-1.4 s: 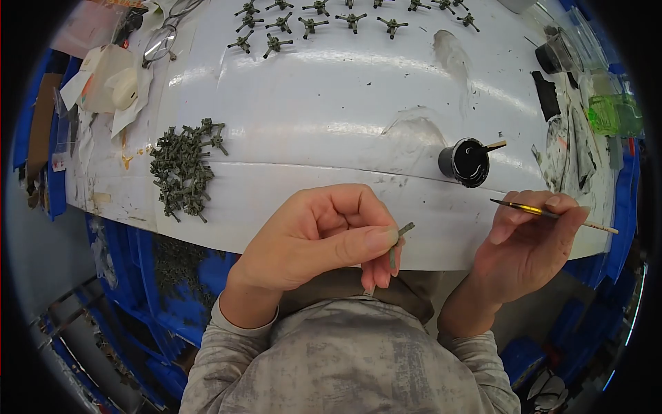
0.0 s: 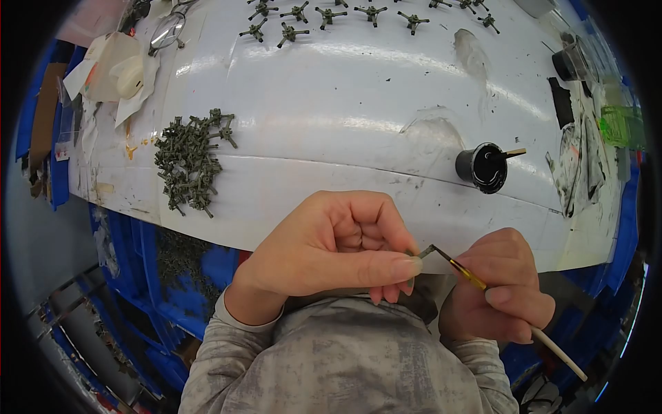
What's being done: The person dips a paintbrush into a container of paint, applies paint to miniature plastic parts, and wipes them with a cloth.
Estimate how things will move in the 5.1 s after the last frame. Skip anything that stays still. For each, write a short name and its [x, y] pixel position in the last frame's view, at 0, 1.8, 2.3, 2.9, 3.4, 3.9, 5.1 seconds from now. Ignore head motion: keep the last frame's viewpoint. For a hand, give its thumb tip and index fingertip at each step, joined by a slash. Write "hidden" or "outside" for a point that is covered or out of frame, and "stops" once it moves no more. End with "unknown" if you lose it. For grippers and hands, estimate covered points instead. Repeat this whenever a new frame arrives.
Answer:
olive green miniature plastic part: [413, 259] [412, 260] [412, 261] [412, 260] [410, 259] [408, 250] [413, 234]
thin paintbrush with gold ferrule: [509, 306] [506, 315] [503, 315] [501, 316] [502, 320] [518, 320] [498, 305]
left hand: [408, 270]/[410, 259] [395, 281]/[398, 255] [397, 279]/[399, 257] [398, 282]/[398, 256] [398, 283]/[396, 253] [402, 275]/[401, 244] [414, 255]/[415, 226]
right hand: [520, 360]/[490, 300] [514, 365]/[487, 309] [510, 367]/[481, 306] [509, 367]/[477, 309] [510, 371]/[484, 314] [526, 366]/[502, 313] [503, 359]/[482, 292]

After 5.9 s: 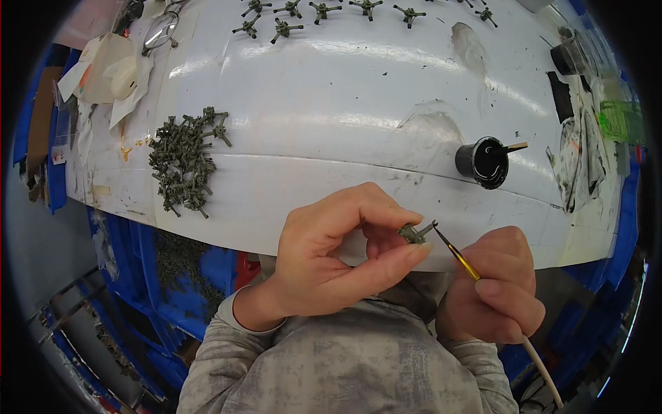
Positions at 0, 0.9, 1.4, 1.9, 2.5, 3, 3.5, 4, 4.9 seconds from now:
olive green miniature plastic part: [414, 234] [415, 229] [414, 230] [414, 228] [413, 223] [412, 215] [418, 217] [418, 222] [418, 225]
thin paintbrush with gold ferrule: [501, 307] [509, 308] [502, 303] [501, 305] [577, 256] [576, 240] [578, 226] [546, 288] [526, 285]
left hand: [401, 264]/[407, 229] [412, 255]/[418, 218] [411, 256]/[418, 221] [411, 254]/[417, 219] [413, 244]/[422, 206] [408, 238]/[421, 198] [401, 227]/[432, 195] [400, 224]/[426, 202] [407, 236]/[422, 217]
right hand: [500, 356]/[479, 290] [515, 357]/[493, 295] [508, 353]/[484, 289] [508, 353]/[481, 292] [584, 260]/[557, 229] [556, 212]/[539, 203] [588, 218]/[559, 204] [568, 326]/[533, 280] [544, 327]/[495, 270]

